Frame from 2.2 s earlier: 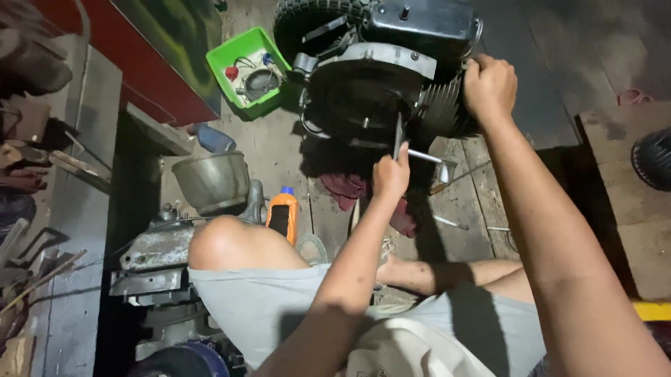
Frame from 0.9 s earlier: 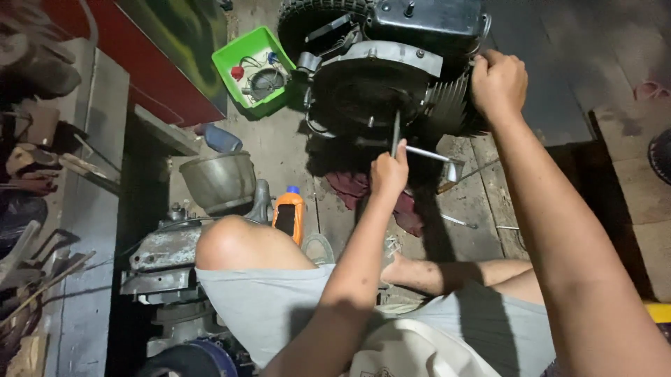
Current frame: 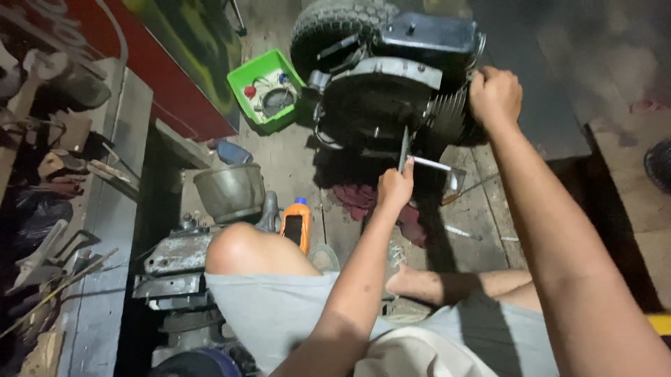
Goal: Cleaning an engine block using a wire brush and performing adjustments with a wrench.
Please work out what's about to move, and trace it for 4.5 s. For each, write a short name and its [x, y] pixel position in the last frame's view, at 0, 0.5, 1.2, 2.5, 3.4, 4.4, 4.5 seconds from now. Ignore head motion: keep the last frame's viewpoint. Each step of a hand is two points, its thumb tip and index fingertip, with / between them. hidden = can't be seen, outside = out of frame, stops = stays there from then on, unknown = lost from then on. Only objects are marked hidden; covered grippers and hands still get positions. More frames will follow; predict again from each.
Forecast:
wire brush with red handle: [403, 157] [415, 154] [359, 154] [342, 157] [328, 130] [339, 108] [337, 105]
left hand: [411, 161]/[400, 184] [421, 158]/[411, 178] [349, 144]/[380, 152] [346, 159]/[359, 170] [333, 134]/[323, 151] [341, 119]/[327, 124] [339, 113]/[326, 125]

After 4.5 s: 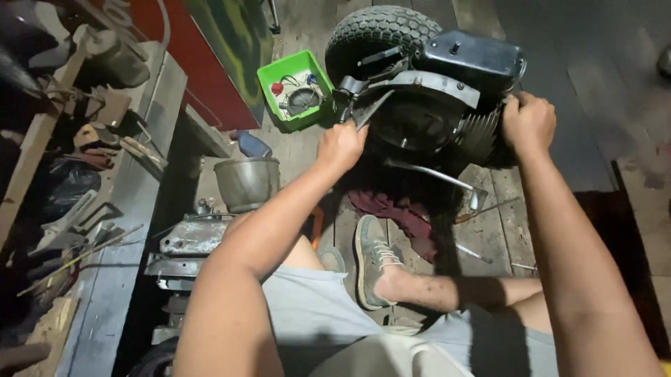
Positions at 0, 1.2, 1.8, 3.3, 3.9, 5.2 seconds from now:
wire brush with red handle: [364, 118] [367, 122] [371, 121] [367, 124] [445, 148] [503, 129]
left hand: [365, 127]/[350, 136] [369, 131]/[355, 141] [370, 129]/[355, 136] [363, 130]/[351, 136] [447, 156]/[425, 165] [390, 61]/[393, 50]
right hand: [512, 99]/[516, 98] [511, 99]/[516, 100] [512, 100]/[516, 102] [512, 104]/[516, 105] [527, 109]/[529, 103] [510, 141]/[532, 141]

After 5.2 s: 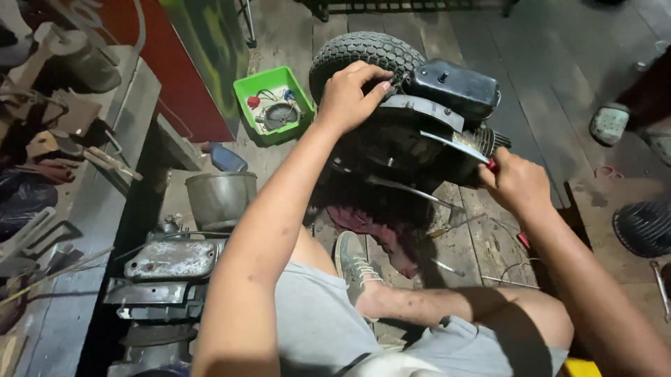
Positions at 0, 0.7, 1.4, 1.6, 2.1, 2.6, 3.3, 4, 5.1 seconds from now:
wire brush with red handle: [478, 156] [445, 148] [469, 158] [445, 152] [459, 154] [461, 160] [448, 167] [521, 172] [504, 179]
left hand: [383, 86]/[386, 77] [393, 94]/[386, 83] [386, 95]/[383, 80] [384, 91]/[385, 82] [397, 104]/[385, 82] [398, 122]/[390, 91] [421, 127]/[419, 119] [420, 143]/[425, 113] [420, 135]/[418, 120]
right hand: [485, 167]/[503, 168] [455, 162]/[471, 160] [477, 167]/[494, 164] [458, 160]/[473, 158] [470, 165]/[488, 167] [466, 172]/[486, 172] [448, 176]/[469, 179] [517, 180]/[516, 193] [507, 185]/[528, 200]

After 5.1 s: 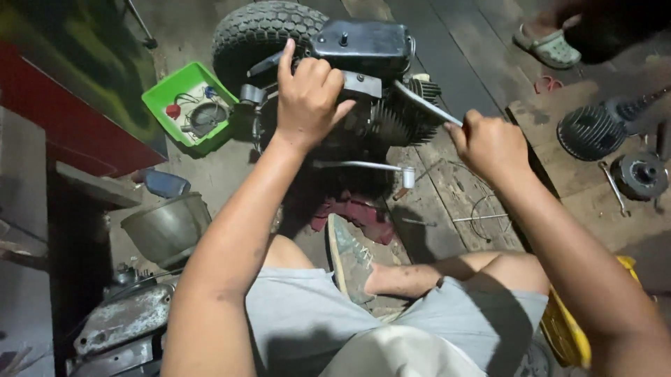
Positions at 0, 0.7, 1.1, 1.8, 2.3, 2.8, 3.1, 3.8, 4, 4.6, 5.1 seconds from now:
wire brush with red handle: [449, 118] [447, 129] [446, 139] [456, 151] [432, 117] [416, 148] [420, 116] [417, 142] [415, 149] [405, 164] [405, 168]
left hand: [346, 98]/[336, 84] [350, 97]/[335, 86] [349, 96]/[333, 84] [358, 92]/[336, 84] stops
right hand: [452, 125]/[477, 134] [455, 134]/[478, 143] [455, 147]/[473, 150] [441, 174]/[454, 158] [424, 143]/[432, 111] [408, 183]/[429, 153] [411, 153]/[429, 118] [401, 175]/[424, 145] [401, 180]/[423, 152] [392, 191]/[412, 167] [393, 201]/[410, 176]

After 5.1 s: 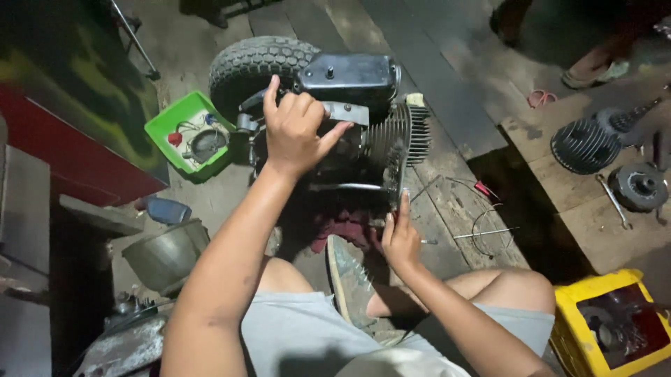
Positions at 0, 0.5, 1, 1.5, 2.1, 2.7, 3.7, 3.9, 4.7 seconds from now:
wire brush with red handle: [402, 186] [406, 176] [403, 193] [395, 200] [397, 186] [396, 167] [414, 180] [424, 148] [434, 149]
right hand: [391, 219]/[406, 194] [395, 210]/[409, 184] [396, 230]/[408, 201] [391, 230]/[399, 203] [393, 217]/[404, 188] [393, 198]/[406, 169] [434, 219]/[421, 183] [448, 183]/[433, 147] [464, 183]/[443, 148]

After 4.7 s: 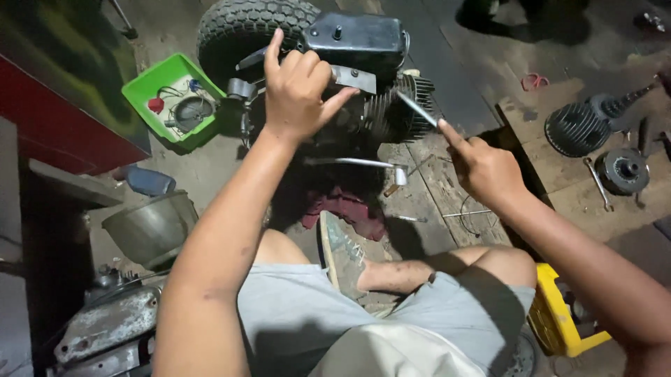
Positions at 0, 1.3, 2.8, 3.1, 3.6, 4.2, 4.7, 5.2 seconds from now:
wire brush with red handle: [434, 124] [405, 143] [401, 110] [418, 111] [411, 109] [418, 115] [419, 122] [415, 126]
left hand: [355, 82]/[327, 80] [351, 81]/[326, 78] [396, 86]/[385, 75] [409, 90]/[399, 77] [387, 77]/[386, 61] [394, 82]/[383, 69] [402, 76]/[387, 63] [402, 71]/[386, 63]
right hand: [463, 159]/[444, 122] [394, 171]/[416, 140] [390, 152]/[405, 111] [406, 152]/[418, 111] [397, 146]/[417, 108] [402, 143]/[423, 106] [403, 151]/[423, 114] [405, 156]/[421, 119]

